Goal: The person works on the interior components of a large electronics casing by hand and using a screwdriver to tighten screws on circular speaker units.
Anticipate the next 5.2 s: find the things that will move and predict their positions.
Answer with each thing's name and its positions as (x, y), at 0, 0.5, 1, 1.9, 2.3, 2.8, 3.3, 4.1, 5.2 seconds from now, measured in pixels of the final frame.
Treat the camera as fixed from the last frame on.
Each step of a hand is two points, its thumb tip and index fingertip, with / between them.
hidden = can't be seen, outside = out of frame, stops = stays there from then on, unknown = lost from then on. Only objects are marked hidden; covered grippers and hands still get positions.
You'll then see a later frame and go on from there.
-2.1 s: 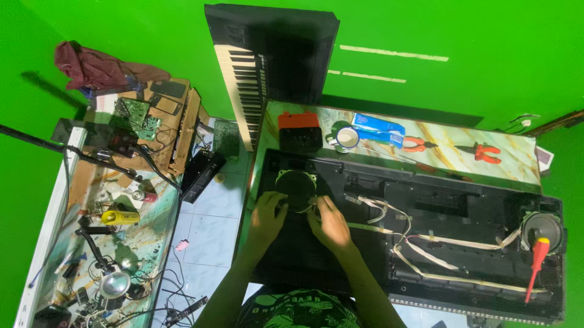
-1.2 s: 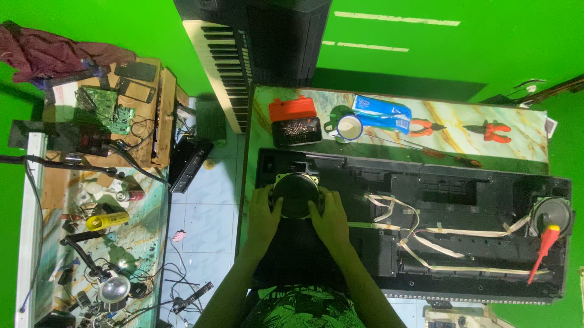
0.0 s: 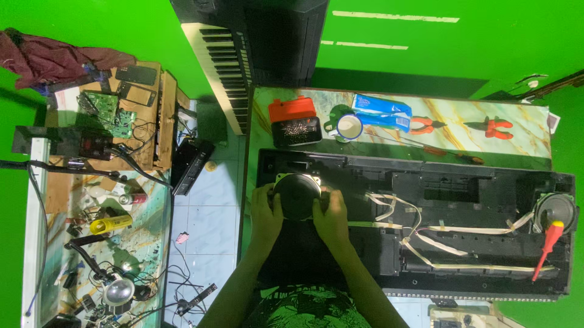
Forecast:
round speaker with metal frame: (297, 197) (297, 206) (296, 220) (295, 237) (293, 237) (290, 234) (290, 232) (295, 243) (287, 241)
left hand: (279, 194)/(274, 184) (278, 207)/(271, 198) (277, 225)/(270, 223) (278, 245)/(271, 243) (276, 250)/(271, 247) (272, 251)/(269, 246) (273, 250)/(270, 246) (279, 245)/(281, 235) (424, 267)/(438, 246)
right hand: (316, 201)/(322, 194) (317, 209)/(323, 201) (314, 228)/(325, 223) (312, 247)/(318, 240) (312, 251)/(315, 243) (308, 249)/(310, 241) (312, 247)/(310, 240) (319, 240)/(315, 235) (444, 277)/(462, 255)

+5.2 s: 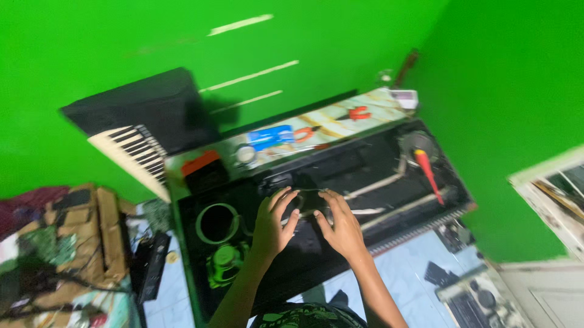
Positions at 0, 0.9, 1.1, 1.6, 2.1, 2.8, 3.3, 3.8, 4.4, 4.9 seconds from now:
red screwdriver with yellow cap: (428, 173) (428, 173) (428, 173) (428, 173) (428, 173) (426, 163) (426, 161) (416, 144) (373, 118) (356, 121)
left hand: (297, 212)/(295, 192) (463, 227)/(469, 211) (468, 212)/(475, 197) (449, 172)/(451, 155) (418, 158)/(415, 145) (420, 170)/(419, 155) (419, 165)/(422, 153) (402, 154)/(397, 144) (365, 124)/(358, 115) (345, 131)/(338, 122)
right hand: (317, 214)/(322, 193) (476, 234)/(487, 221) (486, 217)/(497, 204) (465, 170)/(471, 155) (430, 149)/(431, 138) (418, 170)/(418, 158) (419, 172)/(418, 158) (406, 153)/(400, 143) (369, 130)/(365, 122) (352, 130)/(348, 124)

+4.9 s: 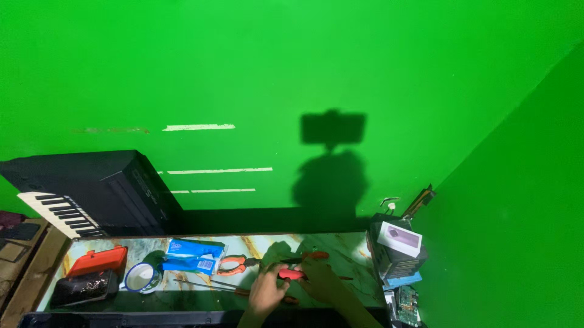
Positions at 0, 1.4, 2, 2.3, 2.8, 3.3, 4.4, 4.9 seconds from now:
red screwdriver with yellow cap: (304, 276) (305, 280) (313, 296) stops
left hand: (288, 283)/(285, 265) (296, 288)/(291, 277) outside outside outside outside outside outside
right hand: (300, 282)/(299, 271) (306, 284)/(303, 272) outside outside outside outside outside outside

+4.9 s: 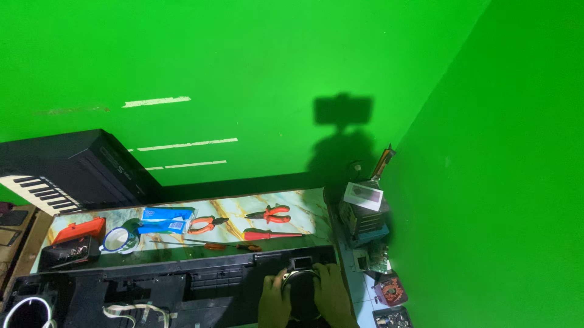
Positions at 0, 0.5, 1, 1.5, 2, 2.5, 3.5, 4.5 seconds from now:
round speaker with metal frame: (302, 292) (303, 294) (302, 309) (300, 326) outside outside stops
left hand: (288, 287)/(283, 270) (291, 286)/(286, 274) (288, 305)/(283, 299) outside outside outside outside outside
right hand: (315, 280)/(317, 266) (317, 282)/(316, 266) (316, 302)/(310, 287) (317, 325)/(312, 312) outside outside outside outside

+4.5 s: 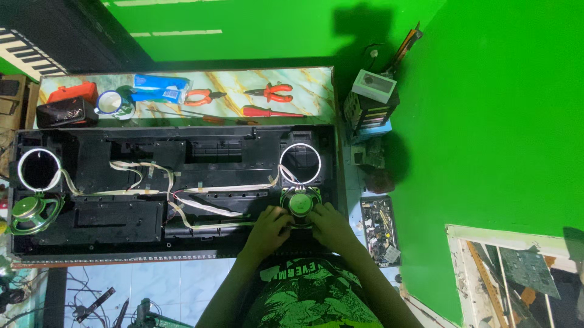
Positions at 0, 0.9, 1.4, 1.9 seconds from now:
round speaker with metal frame: (300, 207) (299, 219) stops
left hand: (289, 231)/(291, 221) (282, 193)/(278, 175) (262, 190)/(251, 167) (223, 216)/(208, 195)
right hand: (315, 229)/(309, 218) (297, 196)/(298, 175) (289, 190)/(289, 162) (260, 202)/(255, 171)

